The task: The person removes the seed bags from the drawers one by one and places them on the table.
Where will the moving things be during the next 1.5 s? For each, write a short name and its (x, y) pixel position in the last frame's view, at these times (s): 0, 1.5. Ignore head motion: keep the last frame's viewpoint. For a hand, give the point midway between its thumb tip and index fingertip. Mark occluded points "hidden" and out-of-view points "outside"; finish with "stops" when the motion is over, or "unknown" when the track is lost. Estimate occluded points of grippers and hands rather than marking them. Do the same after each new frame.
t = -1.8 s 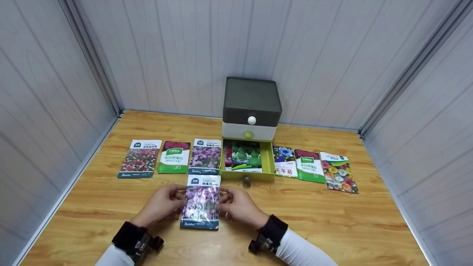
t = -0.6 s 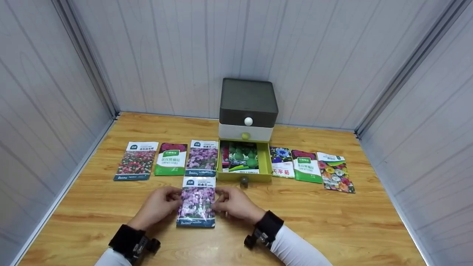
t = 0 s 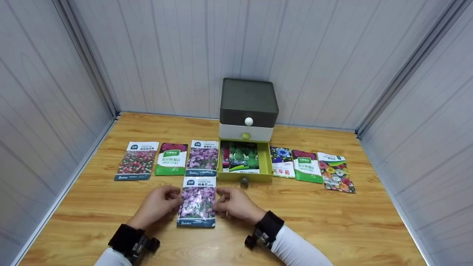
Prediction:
left hand: (179, 194) (218, 158)
right hand: (212, 197) (253, 159)

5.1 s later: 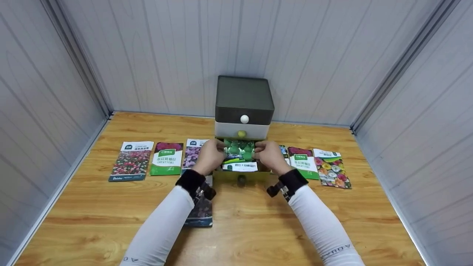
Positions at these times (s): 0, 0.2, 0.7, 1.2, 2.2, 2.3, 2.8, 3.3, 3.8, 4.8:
green gourd seed packet: (239, 155) (239, 157) (239, 161) (239, 163) (233, 179) (233, 180) (230, 188) (228, 196) (227, 199) (223, 206)
left hand: (222, 148) (222, 151) (222, 156) (221, 159) (215, 173) (214, 175) (211, 182) (209, 186) (208, 190) (204, 197)
right hand: (251, 148) (252, 150) (251, 156) (252, 158) (247, 173) (246, 174) (243, 182) (242, 188) (241, 191) (237, 197)

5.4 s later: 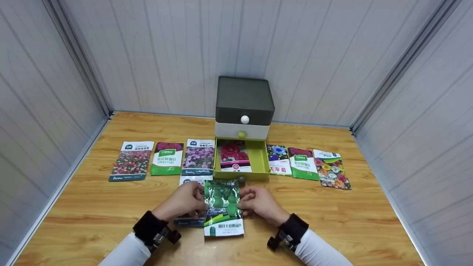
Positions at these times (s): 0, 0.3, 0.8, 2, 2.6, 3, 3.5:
left hand: (205, 199) (206, 200) (211, 199) (213, 200) (213, 200) (217, 184) (222, 159)
right hand: (236, 200) (236, 200) (241, 199) (245, 198) (246, 197) (251, 182) (251, 161)

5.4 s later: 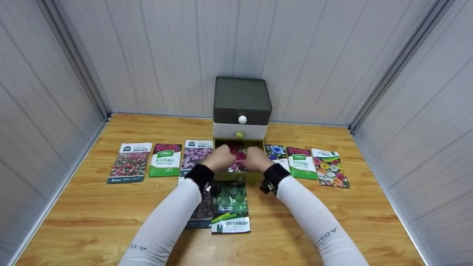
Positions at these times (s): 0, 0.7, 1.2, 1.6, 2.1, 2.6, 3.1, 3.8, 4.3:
left hand: (230, 157) (232, 158) (235, 157) (235, 158) (235, 156) (236, 156) (233, 153) (221, 153) (218, 155)
right hand: (244, 161) (243, 161) (245, 156) (243, 151) (244, 148) (247, 147) (248, 146) (249, 148) (250, 151)

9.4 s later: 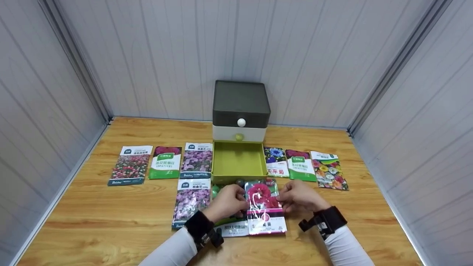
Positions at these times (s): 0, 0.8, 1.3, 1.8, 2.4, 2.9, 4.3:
left hand: (245, 199) (246, 203) (245, 202) (244, 197) (229, 167) (217, 136) (217, 114)
right hand: (275, 198) (276, 200) (276, 201) (276, 199) (259, 193) (243, 189) (234, 186)

